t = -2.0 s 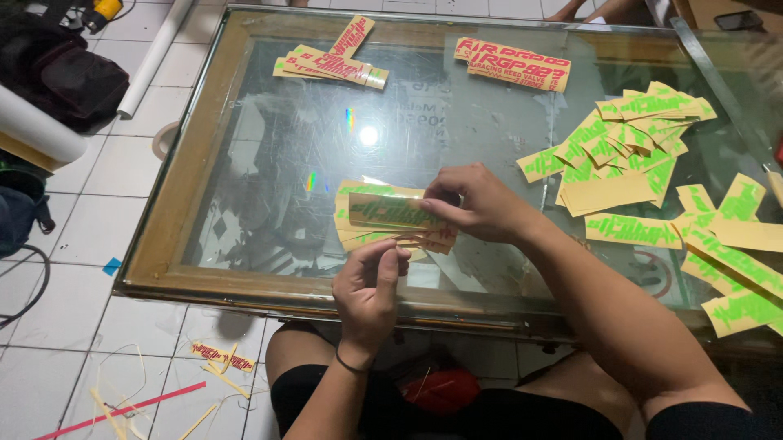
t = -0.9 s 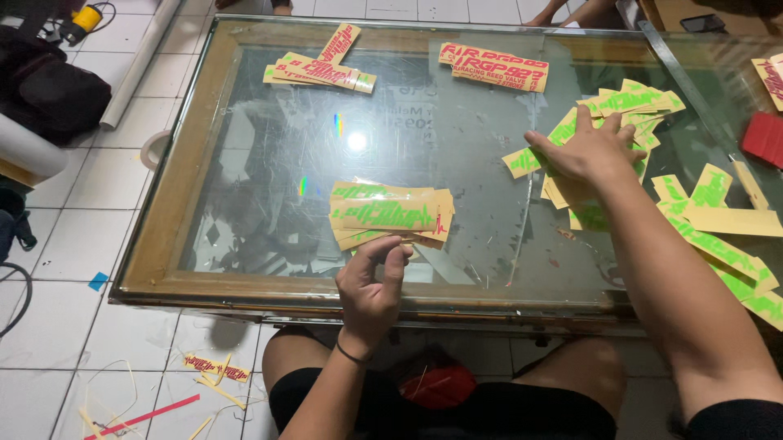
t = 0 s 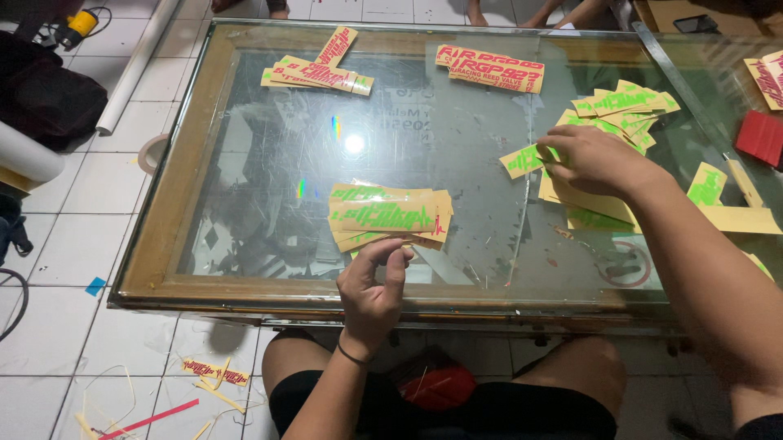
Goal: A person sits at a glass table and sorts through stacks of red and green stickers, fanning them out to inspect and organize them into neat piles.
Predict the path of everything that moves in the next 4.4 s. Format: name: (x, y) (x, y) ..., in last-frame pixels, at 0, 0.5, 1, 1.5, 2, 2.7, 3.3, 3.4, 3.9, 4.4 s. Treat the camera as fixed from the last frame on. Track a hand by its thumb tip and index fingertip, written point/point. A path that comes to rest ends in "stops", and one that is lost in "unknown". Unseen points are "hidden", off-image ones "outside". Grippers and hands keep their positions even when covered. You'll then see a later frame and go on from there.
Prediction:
bunch of green-printed yellow stickers: (620, 110) (620, 110) (625, 112) (619, 115) (604, 114) (583, 125) (564, 118) (566, 113) (587, 78) (587, 110)
green-printed yellow sticker: hidden hidden hidden hidden hidden hidden hidden hidden (527, 101) (489, 110)
right hand: (550, 171)/(538, 158) (557, 176)/(537, 154) (599, 183)/(572, 126) (614, 175)/(588, 102) (604, 144)/(573, 120) (597, 157)/(563, 120) (597, 154)/(594, 120) (600, 146)/(592, 109) (591, 104)/(602, 97) (604, 138)/(616, 133)

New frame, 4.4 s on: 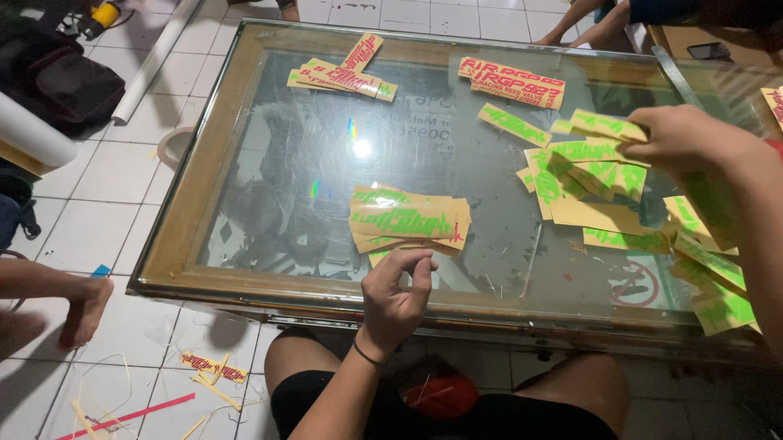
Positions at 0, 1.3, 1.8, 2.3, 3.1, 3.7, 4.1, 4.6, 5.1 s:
bunch of green-printed yellow stickers: (608, 128) (631, 79) (606, 98) (593, 112) (581, 110) (568, 91) (531, 107) (549, 120) (519, 142)
left hand: (426, 269)/(432, 266) (426, 269)/(433, 265) (426, 269)/(432, 267) (433, 269)/(438, 264) (535, 196)/(534, 186) (539, 154)/(512, 118) (555, 142)/(511, 114) (556, 139)/(553, 135) (538, 140)/(522, 161)
right hand: (623, 156)/(635, 152) (614, 69)/(620, 80) (586, 98)/(592, 111) (585, 98)/(577, 118) (623, 96)/(573, 121) (543, 131)/(545, 127) (512, 160)/(520, 168) (595, 125)/(609, 80) (567, 132)/(562, 101)

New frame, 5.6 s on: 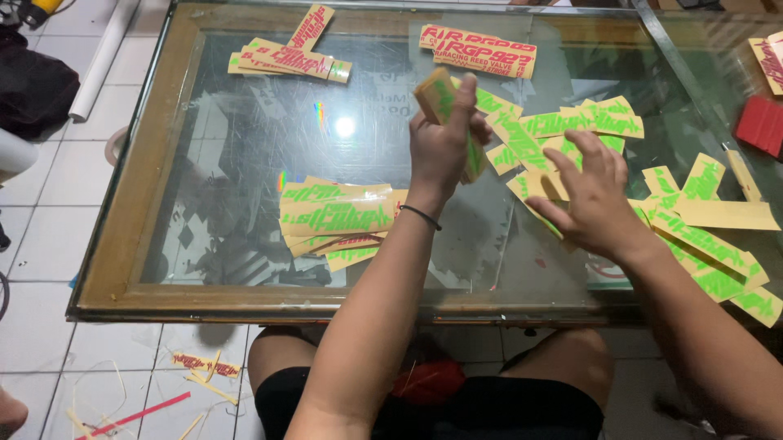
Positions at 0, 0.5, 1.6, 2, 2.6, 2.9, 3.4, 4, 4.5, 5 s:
bunch of green-printed yellow stickers: (450, 120) (466, 177) (402, 115) (428, 110) (423, 148) (438, 148) (425, 150) (392, 152) (336, 139) (355, 171)
green-printed yellow sticker: (536, 199) hidden hidden hidden hidden hidden hidden (541, 217) stops
left hand: (476, 93)/(478, 128) (492, 145)/(495, 119) (411, 95)/(431, 90) (454, 136)/(445, 91) (438, 156)/(450, 168) (453, 169)/(463, 198) (437, 165)/(449, 189) (397, 167)/(422, 166) (365, 160)/(383, 164) (370, 194)/(379, 192)
right hand: (528, 213)/(539, 163) (451, 229)/(430, 141) (415, 179)/(414, 134) (430, 175)/(425, 145) (423, 237)/(436, 113) (423, 224)/(433, 115) (423, 210)/(433, 117) outside (357, 225)/(349, 224) (390, 178)/(385, 170)

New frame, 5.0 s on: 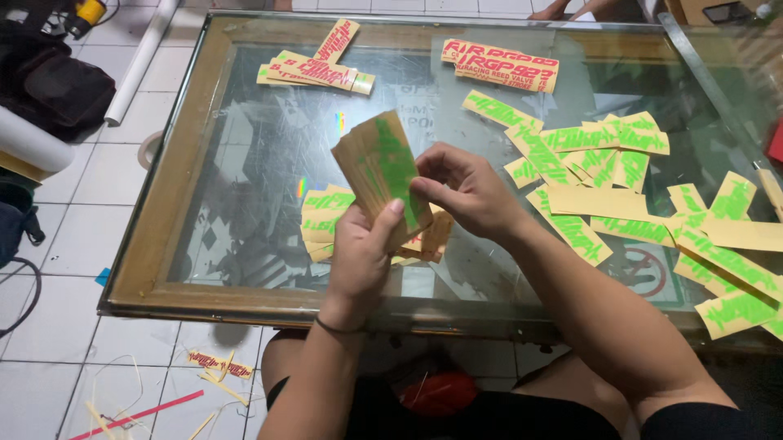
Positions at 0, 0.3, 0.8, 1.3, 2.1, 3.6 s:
bunch of green-printed yellow stickers: (382, 177) (375, 202) (356, 231) (358, 237) stops
green-printed yellow sticker: (399, 169) (391, 187) (415, 161) (421, 211) hidden hidden
left hand: (395, 201)/(404, 199) (401, 224)/(399, 208) (387, 244)/(376, 224) (382, 254)/(372, 228) (383, 255)/(361, 232) (384, 255)/(365, 234)
right hand: (415, 185)/(411, 177) (412, 205)/(412, 199) (432, 173)/(423, 176) (393, 229)/(391, 220) (395, 238)/(397, 221) (400, 226)/(389, 230)

